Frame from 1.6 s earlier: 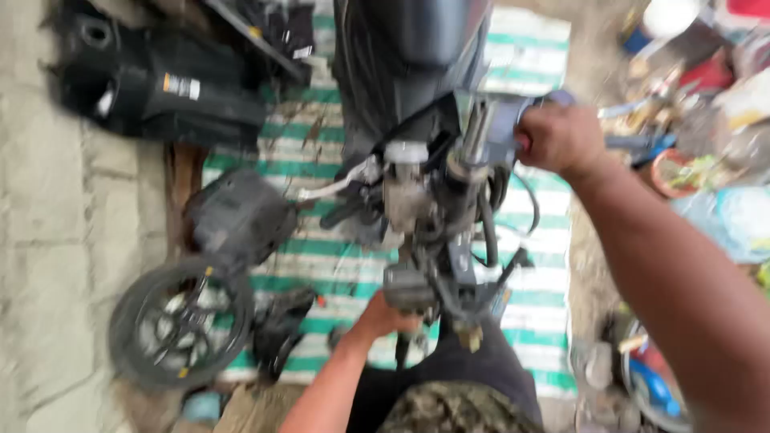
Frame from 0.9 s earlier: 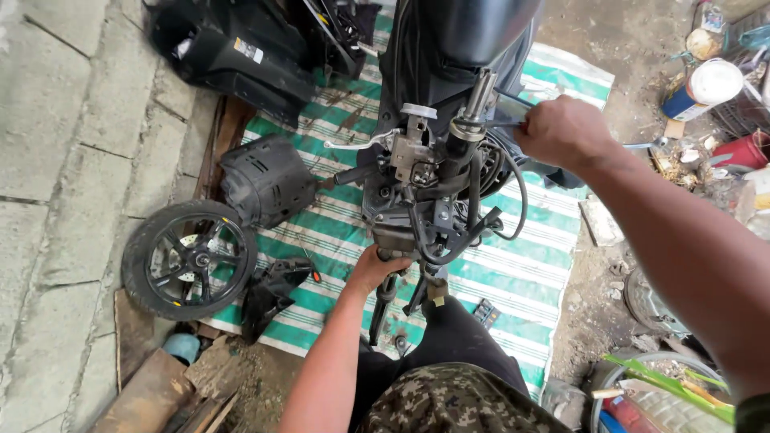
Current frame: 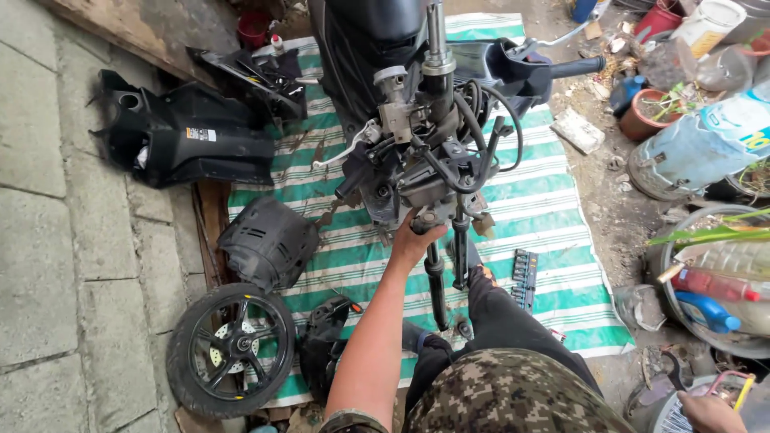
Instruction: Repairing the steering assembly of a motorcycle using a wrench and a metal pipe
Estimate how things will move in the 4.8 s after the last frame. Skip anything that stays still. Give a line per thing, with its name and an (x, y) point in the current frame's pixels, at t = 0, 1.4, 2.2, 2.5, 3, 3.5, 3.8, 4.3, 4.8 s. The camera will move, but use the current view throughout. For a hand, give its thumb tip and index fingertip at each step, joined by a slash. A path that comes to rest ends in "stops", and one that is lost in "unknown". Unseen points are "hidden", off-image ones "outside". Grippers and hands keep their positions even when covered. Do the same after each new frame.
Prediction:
hook wrench with red handle: (682, 385) (571, 235) (500, 212) (527, 208) (553, 83) (511, 50) (495, 66) (484, 49) (477, 49)
motorcycle front fork with steering stem: (440, 229) (448, 232) (450, 245) (446, 244) (446, 216) (438, 220) stops
left hand: (444, 227)/(425, 205) (426, 218)/(403, 204) (427, 246)/(422, 261) (433, 241)/(423, 255) (422, 205)/(394, 188) (426, 202)/(419, 204) (429, 199)/(422, 194) (446, 203)/(426, 197) (441, 200)/(421, 193)
right hand: (671, 385)/(683, 402) (550, 237)/(551, 249) (480, 212)/(478, 224) (511, 211)/(506, 218) (550, 94)/(573, 107) (507, 53)/(525, 62) (503, 74)/(512, 73) (491, 62)/(509, 64) (487, 54)/(504, 62)

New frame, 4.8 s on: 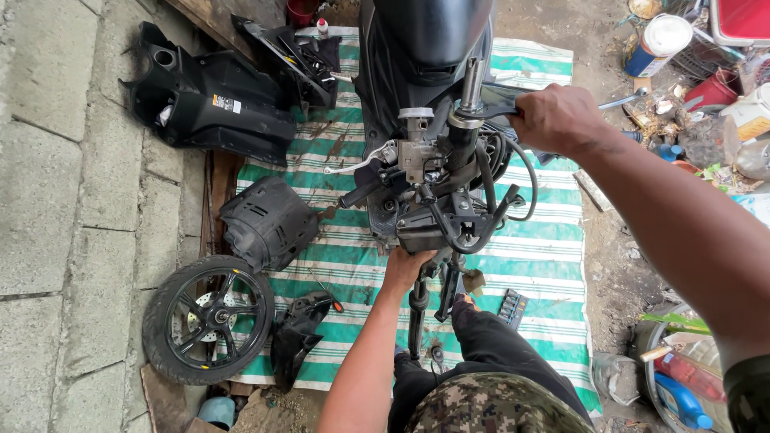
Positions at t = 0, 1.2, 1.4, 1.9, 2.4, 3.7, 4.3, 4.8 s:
hook wrench with red handle: (508, 109) (499, 109) (500, 102) (497, 101) (493, 102) stops
left hand: (437, 244)/(421, 229) (415, 243)/(420, 248) (415, 242)/(419, 241) (415, 245)/(413, 236) (412, 245)/(412, 242) (407, 247)/(409, 249) (403, 247)/(406, 246) (411, 256)/(412, 247)
right hand: (516, 117)/(531, 129) (504, 116)/(526, 113) (500, 114)/(521, 110) (499, 110)/(514, 105) (501, 110)/(512, 107) (501, 99)/(517, 106) (494, 113)/(502, 108) (497, 104)/(510, 103)

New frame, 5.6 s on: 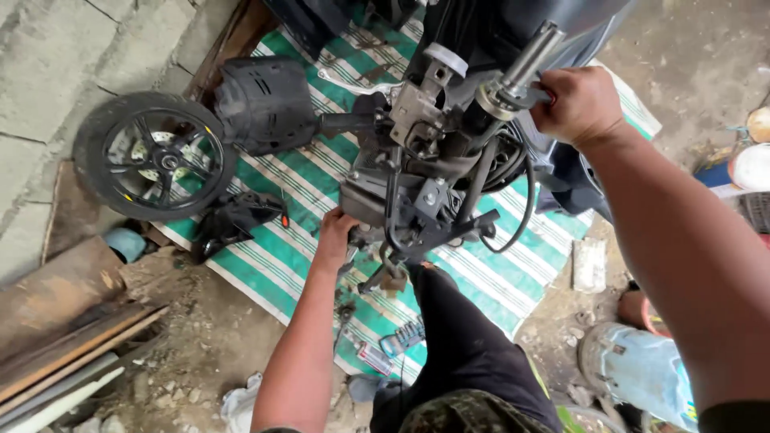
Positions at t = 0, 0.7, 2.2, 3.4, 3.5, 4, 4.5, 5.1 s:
hook wrench with red handle: (537, 96) (535, 100) (551, 411) (540, 148) (538, 146) (523, 141) (565, 169) (532, 158)
left hand: (365, 221)/(374, 218) (359, 232)/(371, 220) (307, 418)/(282, 380) (381, 217)/(366, 172) (381, 214)/(371, 172) (384, 215)/(394, 182) (388, 208)/(390, 174) (390, 210)/(383, 178)
right hand: (545, 100)/(557, 104) (522, 95)/(540, 94) (540, 410)/outside (554, 160)/(532, 140) (550, 158)/(528, 139) (528, 156)/(517, 148) (552, 172)/(564, 160) (536, 159)/(515, 158)

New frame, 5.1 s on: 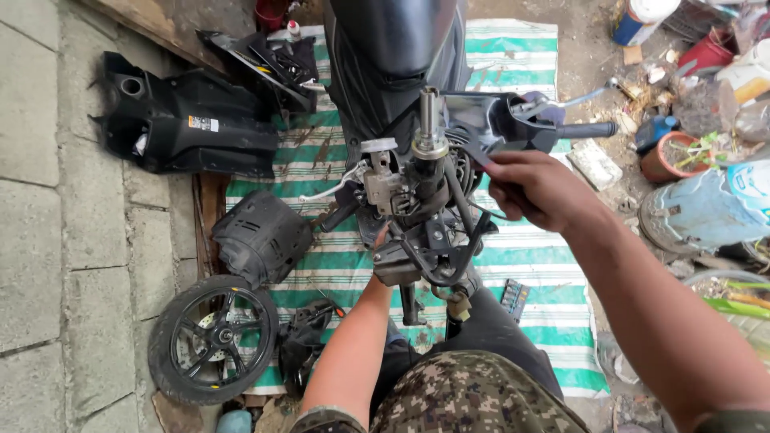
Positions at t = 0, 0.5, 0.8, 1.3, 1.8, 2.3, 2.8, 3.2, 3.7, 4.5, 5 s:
hook wrench with red handle: (486, 164) (465, 158) (448, 165) (415, 181) (499, 217) (487, 216) (455, 188) (472, 184) (485, 168) (489, 160) (477, 173)
motorcycle front fork with steering stem: (431, 283) (431, 278) (430, 285) (422, 289) (421, 295) (441, 285) stops
left hand: (418, 253)/(396, 234) (429, 239)/(411, 223) (424, 234)/(410, 221) (415, 230)/(406, 228) (411, 231)/(410, 224) (344, 260)/(334, 246) (496, 236)/(457, 199) (517, 233)/(478, 212) (447, 245)/(423, 230) (449, 165)/(441, 131) (450, 166)/(438, 138)
right hand: (489, 164)/(475, 170) (468, 159)/(457, 154) (442, 173)/(438, 173) (402, 180)/(405, 176) (499, 232)/(482, 224) (486, 203)/(469, 203) (442, 189)/(449, 200) (460, 183)/(459, 190) (476, 174)/(488, 182) (481, 158)/(483, 169) (466, 167)/(465, 179)

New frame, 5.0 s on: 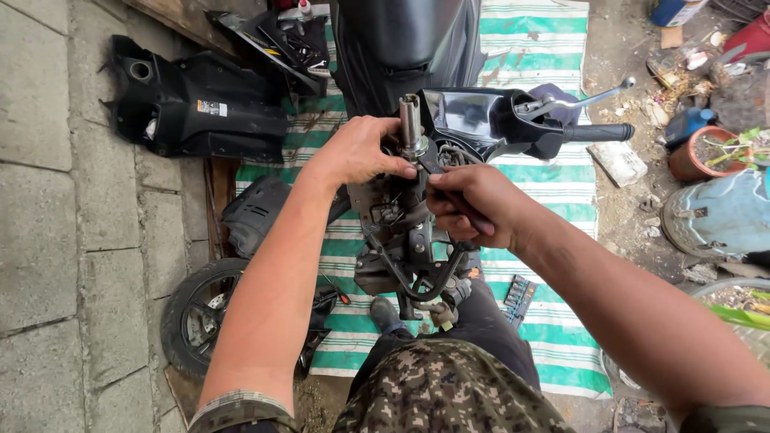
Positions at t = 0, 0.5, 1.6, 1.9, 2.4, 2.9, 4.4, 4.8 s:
hook wrench with red handle: (443, 184) (433, 182) (453, 214) (448, 226) (451, 221) (453, 220) (433, 201) (432, 192)
left hand: (419, 175)/(410, 144) (419, 180)/(411, 149) (454, 225)/(449, 211) (448, 215)/(439, 215) (450, 214)/(444, 217) (452, 209)/(444, 214) (422, 228)/(445, 196) (390, 190)/(388, 155)
right hand: (432, 178)/(431, 190) (430, 174)/(431, 193) (558, 178)/(522, 211) (524, 179)/(501, 217) (553, 178)/(533, 222) (660, 187)/(652, 224) (491, 237)/(451, 263) (447, 236)/(441, 232)

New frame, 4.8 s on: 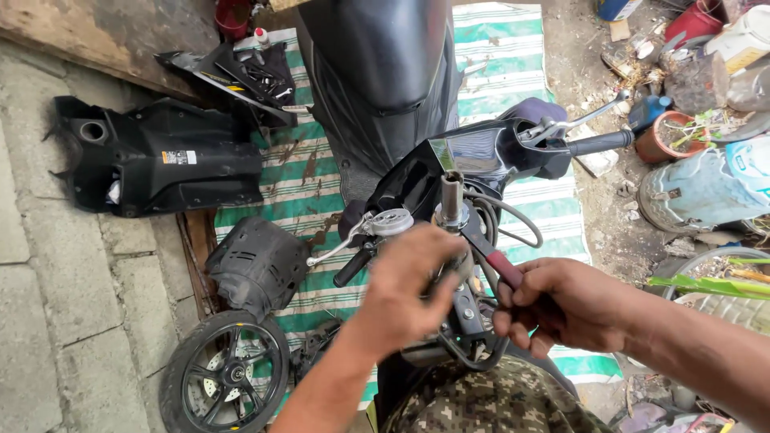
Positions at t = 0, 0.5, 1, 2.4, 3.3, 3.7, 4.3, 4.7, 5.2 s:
hook wrench with red handle: (491, 255) (495, 266) (508, 264) (461, 187) (447, 192) (452, 190) (452, 190) (452, 190) (475, 187)
left hand: (464, 275)/(464, 243) (440, 273)/(448, 195) (440, 238)/(443, 201) (452, 240)/(431, 212) (454, 239)/(436, 214) (441, 236)/(432, 211) (441, 239)/(434, 214) (443, 236)/(436, 210) (444, 235)/(439, 206)
right hand: (519, 303)/(510, 299) (482, 272)/(510, 298) (502, 278)/(524, 282) (457, 194)/(471, 183) (423, 198)/(446, 190) (432, 197)/(451, 183) (430, 198)/(450, 186) (447, 198)/(451, 185) (473, 197)/(485, 178)

